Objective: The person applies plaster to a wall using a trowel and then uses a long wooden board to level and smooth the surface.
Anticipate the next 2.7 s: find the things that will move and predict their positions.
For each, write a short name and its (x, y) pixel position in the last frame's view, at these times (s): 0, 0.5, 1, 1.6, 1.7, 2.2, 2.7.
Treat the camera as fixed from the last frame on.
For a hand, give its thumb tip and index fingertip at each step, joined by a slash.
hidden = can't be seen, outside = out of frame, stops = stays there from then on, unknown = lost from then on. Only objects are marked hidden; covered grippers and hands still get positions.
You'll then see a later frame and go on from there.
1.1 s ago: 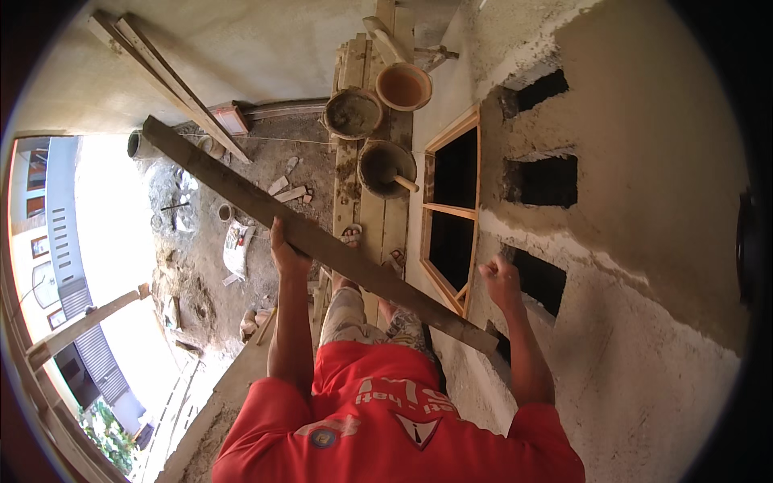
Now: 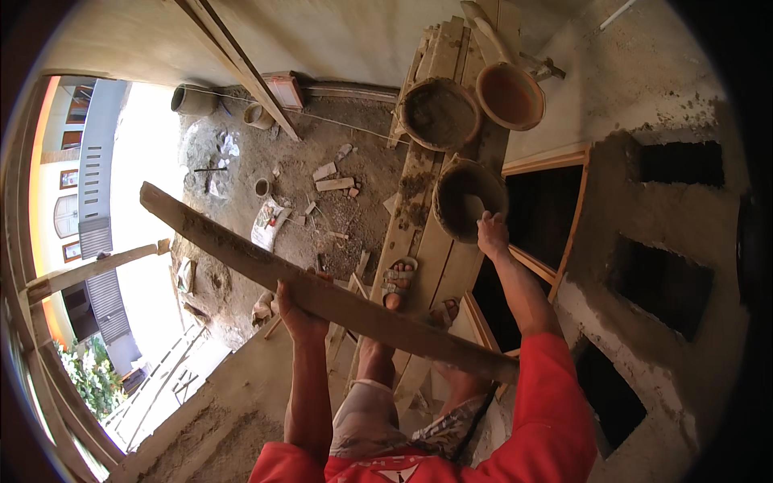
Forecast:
long wooden board: (326, 301) (330, 311) (446, 329) (647, 335) (669, 337) (649, 377) (646, 387)
metal trowel with wooden handle: (478, 210) (642, 336) hidden hidden hidden hidden hidden
left hand: (277, 283)/(302, 270) (241, 267)/(282, 252) (125, 174)/(229, 118) unknown
right hand: (483, 229)/(489, 223) (592, 369)/(603, 338) outside/(615, 474) outside unknown

